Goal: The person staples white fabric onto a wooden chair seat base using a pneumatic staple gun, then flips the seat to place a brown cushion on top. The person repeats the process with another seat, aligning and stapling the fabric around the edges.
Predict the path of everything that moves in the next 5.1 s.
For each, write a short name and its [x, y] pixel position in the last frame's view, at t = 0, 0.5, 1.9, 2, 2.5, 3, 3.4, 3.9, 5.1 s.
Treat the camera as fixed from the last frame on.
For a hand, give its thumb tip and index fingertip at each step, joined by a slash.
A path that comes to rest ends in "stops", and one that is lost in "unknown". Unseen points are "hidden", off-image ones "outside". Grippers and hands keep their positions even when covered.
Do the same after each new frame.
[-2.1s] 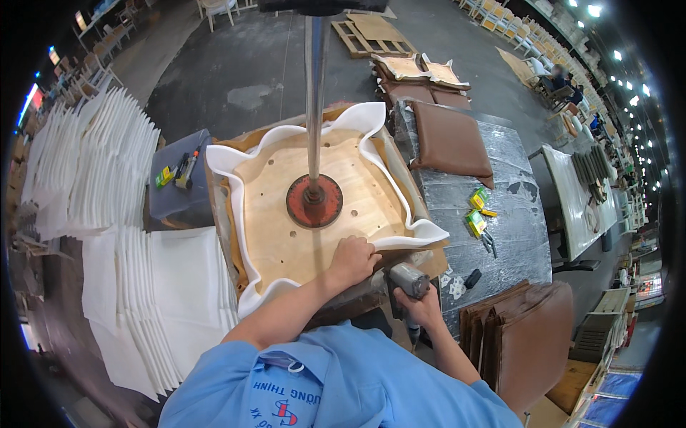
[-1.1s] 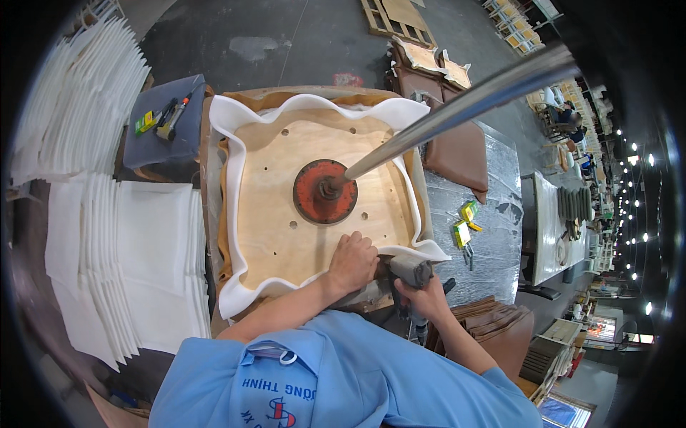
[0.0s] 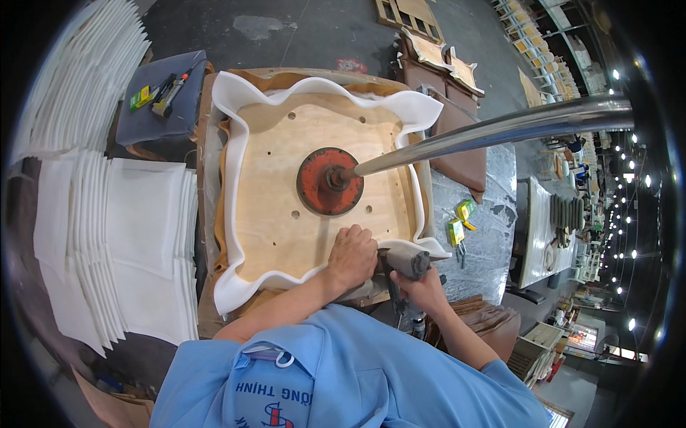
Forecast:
pneumatic staple gun: [406, 264] [403, 263] [404, 264] [405, 267] [372, 297] [367, 288] [362, 284] [416, 276] [409, 252]
left hand: [375, 254]/[372, 251] [376, 257]/[372, 254] [334, 277]/[326, 274] [335, 278]/[326, 277] [334, 272]/[328, 272] [335, 273]/[331, 273] [334, 271]/[329, 269] [379, 257]/[368, 246] [380, 253]/[374, 246]
right hand: [391, 274]/[394, 263] [388, 272]/[391, 259] [388, 274]/[398, 255] [389, 276]/[399, 258] [355, 304]/[365, 278] [348, 298]/[360, 273] [343, 290]/[356, 263] [398, 281]/[404, 269] [395, 262]/[399, 249]

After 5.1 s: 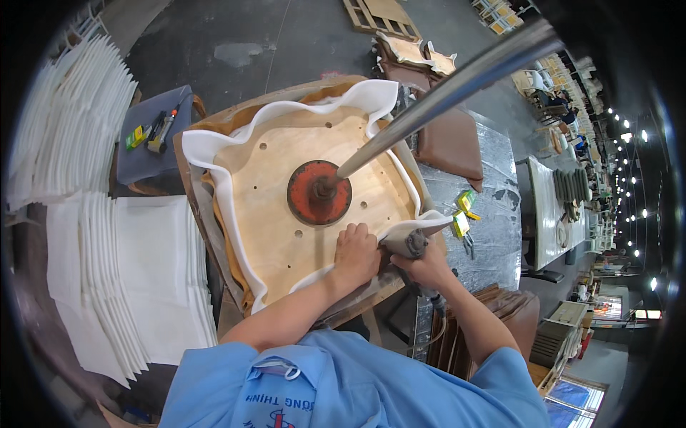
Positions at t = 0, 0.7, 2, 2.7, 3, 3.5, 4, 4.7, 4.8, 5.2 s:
pneumatic staple gun: [406, 245] [404, 244] [398, 254] [402, 259] [395, 262] [395, 260] [388, 261] stops
left hand: [379, 251]/[373, 245] [375, 252]/[370, 247] [370, 252]/[367, 249] [365, 261]/[360, 256] [365, 260]/[360, 259] [357, 262]/[353, 259] [360, 261]/[357, 259] [354, 261]/[352, 260] [354, 261]/[352, 261] [350, 261]/[346, 252]
right hand: [393, 257]/[396, 245] [391, 256]/[393, 244] [385, 271]/[387, 250] [385, 272]/[390, 257] [381, 278]/[384, 260] [380, 275]/[383, 256] [374, 276]/[378, 251] [372, 285]/[376, 257] stops

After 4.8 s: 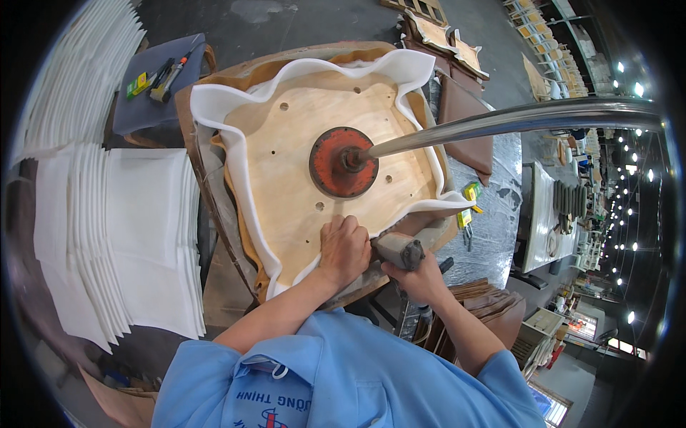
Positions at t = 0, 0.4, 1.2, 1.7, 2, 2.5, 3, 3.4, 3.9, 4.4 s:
pneumatic staple gun: [399, 253] [402, 253] [389, 248] [406, 262] [440, 256] [435, 307] [401, 296] [404, 289] [402, 291] [407, 287]
left hand: [367, 244]/[365, 243] [363, 243]/[359, 233] [353, 231]/[353, 226] [266, 253]/[275, 242] [325, 274]/[321, 263] [366, 269]/[356, 263] [388, 259]/[379, 253] [334, 278]/[318, 266] [368, 277]/[367, 264] [384, 257]/[378, 253]
right hand: [382, 268]/[389, 241] [385, 267]/[389, 245] [375, 264]/[381, 238] [391, 268]/[409, 241] [424, 257]/[446, 240] [423, 303]/[439, 290] [384, 302]/[398, 281] [389, 293]/[402, 273] [386, 297]/[400, 274] [392, 293]/[404, 270]

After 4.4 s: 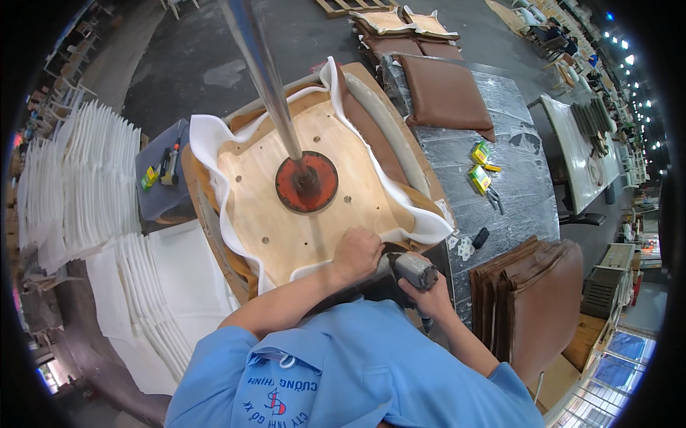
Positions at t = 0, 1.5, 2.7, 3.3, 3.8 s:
pneumatic staple gun: [415, 273] [413, 234] [412, 229] [414, 250] [431, 252]
left hand: [384, 249]/[377, 248] [385, 237]/[381, 235] [388, 233]/[384, 232] [358, 237]/[351, 239] [360, 257]/[356, 255]
right hand: [398, 283]/[408, 257] [397, 246]/[405, 245] [400, 242]/[409, 245] [401, 262]/[406, 231] [414, 258]/[417, 254]

